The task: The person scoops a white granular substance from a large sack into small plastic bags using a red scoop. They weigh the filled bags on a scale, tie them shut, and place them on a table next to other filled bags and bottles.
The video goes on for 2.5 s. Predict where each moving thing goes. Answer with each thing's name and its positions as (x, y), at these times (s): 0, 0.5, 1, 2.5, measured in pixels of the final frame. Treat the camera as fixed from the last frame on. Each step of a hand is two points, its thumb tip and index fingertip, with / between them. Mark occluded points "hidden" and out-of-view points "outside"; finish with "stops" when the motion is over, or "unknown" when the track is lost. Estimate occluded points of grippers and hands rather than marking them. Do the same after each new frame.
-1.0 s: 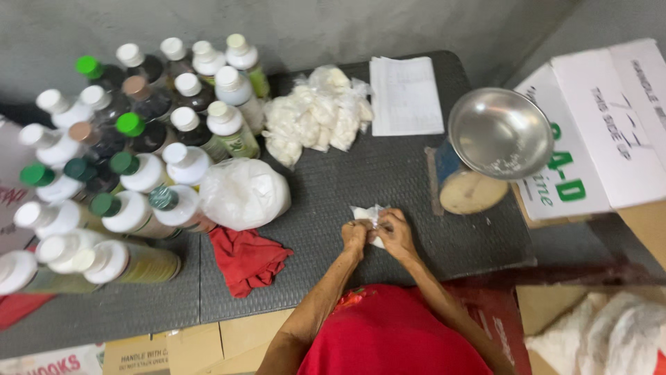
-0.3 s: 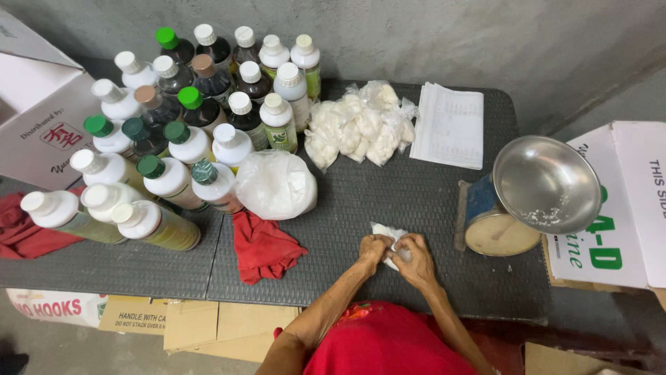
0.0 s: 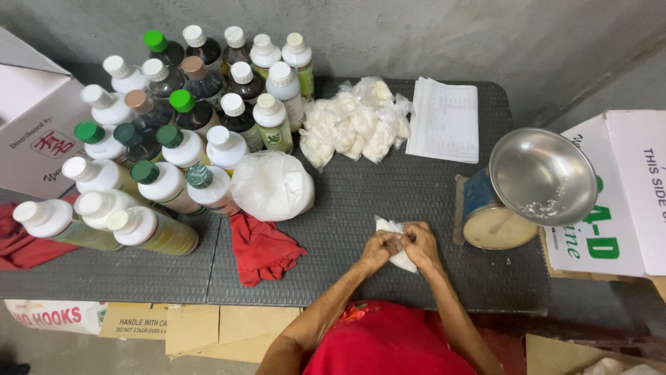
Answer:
small plastic bag of white granules: (396, 245) (384, 232) (394, 156) hidden
left hand: (398, 245)/(399, 239) (387, 233)/(384, 228) (356, 201)/(357, 194) (254, 194)/(237, 190)
right hand: (400, 237)/(403, 235) (383, 242)/(390, 224) (407, 142)/(408, 135) (269, 185)/(270, 177)

